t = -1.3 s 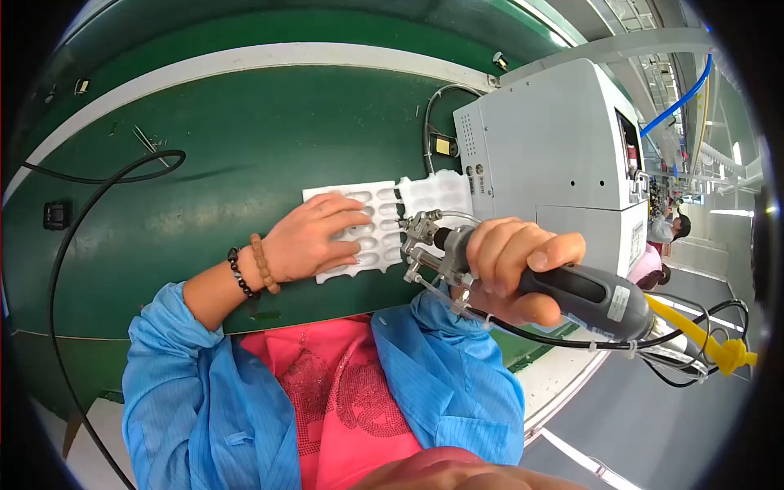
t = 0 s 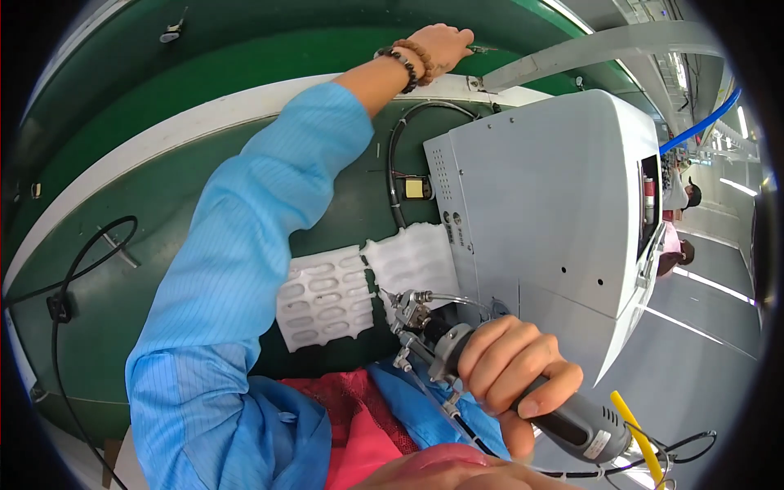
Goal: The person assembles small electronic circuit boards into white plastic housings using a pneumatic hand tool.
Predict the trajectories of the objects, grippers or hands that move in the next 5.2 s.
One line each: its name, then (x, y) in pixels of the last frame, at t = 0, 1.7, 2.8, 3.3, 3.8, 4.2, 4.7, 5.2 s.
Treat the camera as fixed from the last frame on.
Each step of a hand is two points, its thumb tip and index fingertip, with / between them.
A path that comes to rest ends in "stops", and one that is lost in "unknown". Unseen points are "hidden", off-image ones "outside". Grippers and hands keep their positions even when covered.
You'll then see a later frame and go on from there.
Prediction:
gray pneumatic screwdriver: (533, 398) (451, 439) (378, 426) (387, 424) (373, 408) (357, 414) (497, 424) (488, 428)
small circuit board assembly: (477, 49) (297, 350) (287, 335) (290, 332) (284, 325) (293, 320) (308, 319) (235, 173)
left hand: (466, 53)/(464, 44) (316, 301)/(314, 285) (318, 306)/(316, 289) (318, 305)/(317, 291) (315, 305)/(316, 288) (317, 304)/(319, 287) (319, 303)/(317, 286) (254, 170)/(237, 141)
right hand: (522, 458)/(526, 406) outside/(460, 448) outside/(378, 438) outside/(387, 446) (427, 489)/(380, 436) (392, 484)/(362, 418) (532, 489)/(535, 444) (488, 471)/(499, 408)

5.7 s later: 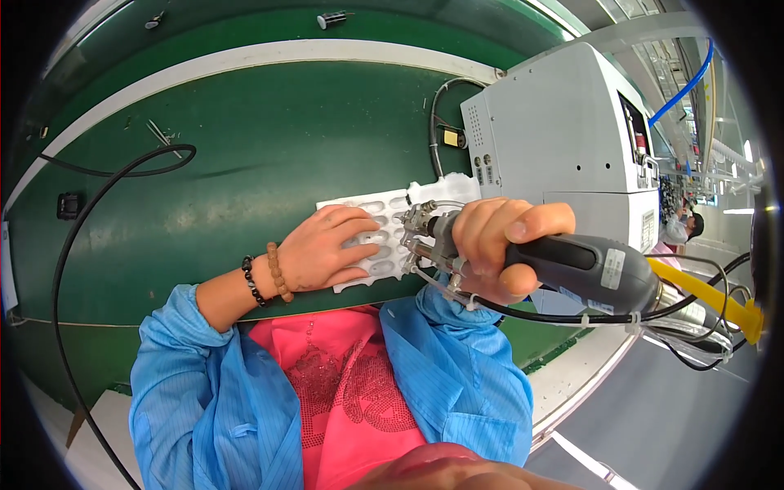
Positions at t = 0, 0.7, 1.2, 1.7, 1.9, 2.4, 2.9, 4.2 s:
gray pneumatic screwdriver: (539, 257) (522, 254) (523, 259) (521, 257) (543, 273) (564, 295) (560, 289) (526, 275)
small circuit board assembly: (453, 138) (453, 138) (453, 138) (453, 138) (453, 138) (438, 152) (412, 176) (364, 198)
left hand: (363, 273)/(374, 252) (363, 273)/(371, 256) (363, 274)/(368, 256) (362, 272)/(366, 257) (369, 256)/(372, 243) (451, 151)/(451, 127) (387, 204)/(401, 161) (352, 232)/(351, 198)
right hand: (518, 320)/(519, 233) (520, 313)/(512, 237) (522, 324)/(517, 245) (523, 328)/(518, 245) (550, 340)/(551, 263) (560, 365)/(568, 288) (560, 366)/(565, 286) (553, 353)/(551, 271)

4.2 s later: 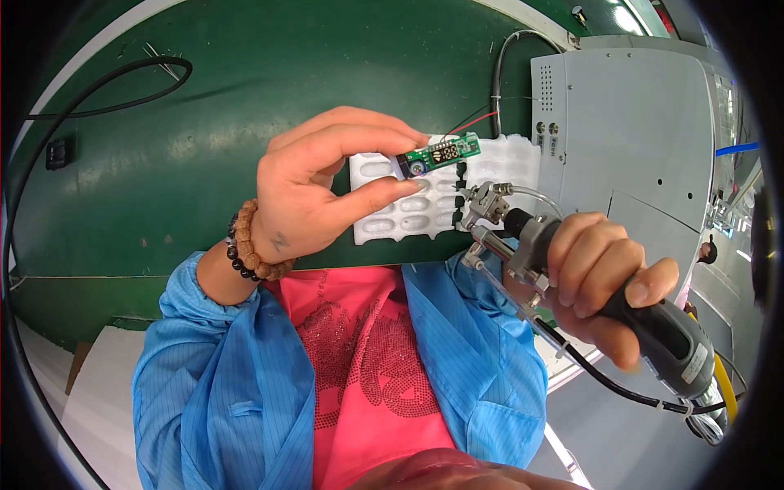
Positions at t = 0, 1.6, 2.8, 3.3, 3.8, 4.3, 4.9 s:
gray pneumatic screwdriver: (606, 294) hidden (628, 318) (640, 302) (635, 305) (617, 297) (607, 287)
small circuit board assembly: (439, 154) (414, 140) (501, 83) (521, 87) stops
small circuit board assembly: (579, 15) (579, 15) (579, 15) outside outside (420, 154) (422, 159)
left hand: (402, 188)/(412, 147) (404, 188)/(384, 143) (502, 91)/(506, 73) outside outside (381, 147)/(392, 124) (391, 157)/(403, 137)

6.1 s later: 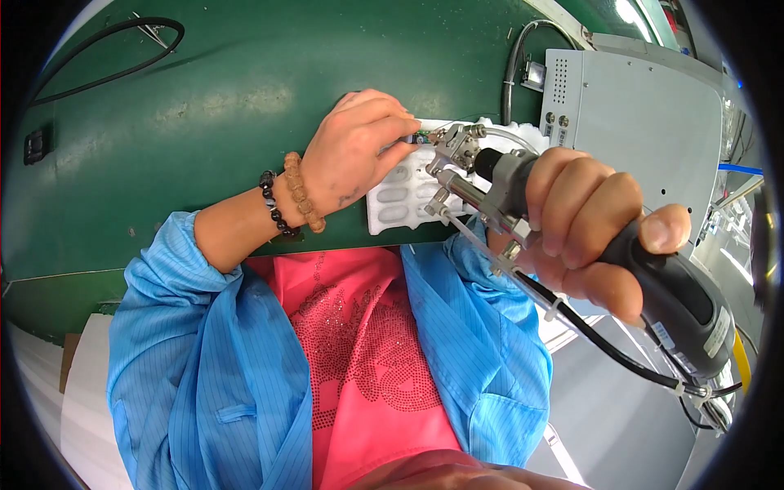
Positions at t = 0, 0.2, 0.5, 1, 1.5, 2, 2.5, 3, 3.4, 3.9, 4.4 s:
gray pneumatic screwdriver: (609, 243) (618, 243) (634, 262) (635, 316) (641, 305) (638, 300) (636, 287) (637, 297) stops
small circuit board assembly: (421, 137) (417, 135) (433, 138) (557, 168) hidden hidden hidden hidden hidden hidden hidden
left hand: (407, 150)/(419, 129) (406, 151)/(419, 128) (407, 149)/(420, 128) (414, 127)/(421, 102) outside (406, 195)/(417, 177) (409, 200)/(409, 183) stops
right hand: (624, 360)/(660, 253) (631, 356)/(658, 244) (635, 368)/(671, 270) (625, 383)/(658, 322) (611, 359)/(644, 293) (611, 355)/(642, 287) (622, 341)/(640, 272) (613, 348)/(641, 277) (614, 362)/(642, 287) (612, 363)/(640, 283) (609, 361)/(639, 277)

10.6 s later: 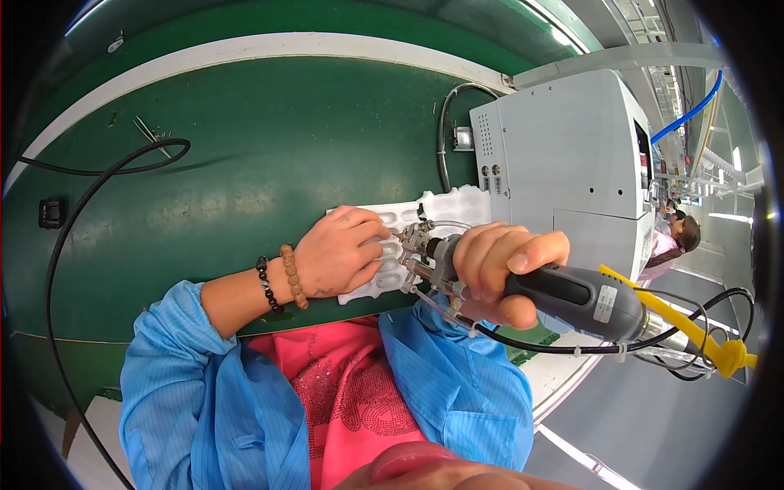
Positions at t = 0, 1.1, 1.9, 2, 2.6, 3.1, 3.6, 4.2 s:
gray pneumatic screwdriver: (533, 284) (546, 258) (531, 238) (528, 242) (521, 266) (512, 227) (525, 242) (530, 285)
white molded plastic tray: (374, 251) (374, 251) (374, 251) (374, 251) (374, 251) (366, 229) (352, 225) (359, 244)
left hand: (374, 266)/(373, 257) (379, 268)/(376, 258) (371, 263)/(372, 248) (368, 263)/(372, 248) (371, 265)/(371, 256) (362, 244)/(370, 231) (345, 241)/(360, 233) (352, 269)/(371, 256)
right hand: (520, 346)/(524, 265) (536, 316)/(545, 245) (473, 264)/(483, 205) (472, 273)/(485, 213) (464, 307)/(488, 239) (447, 235)/(485, 190) (477, 237)/(500, 208) (479, 306)/(508, 264)

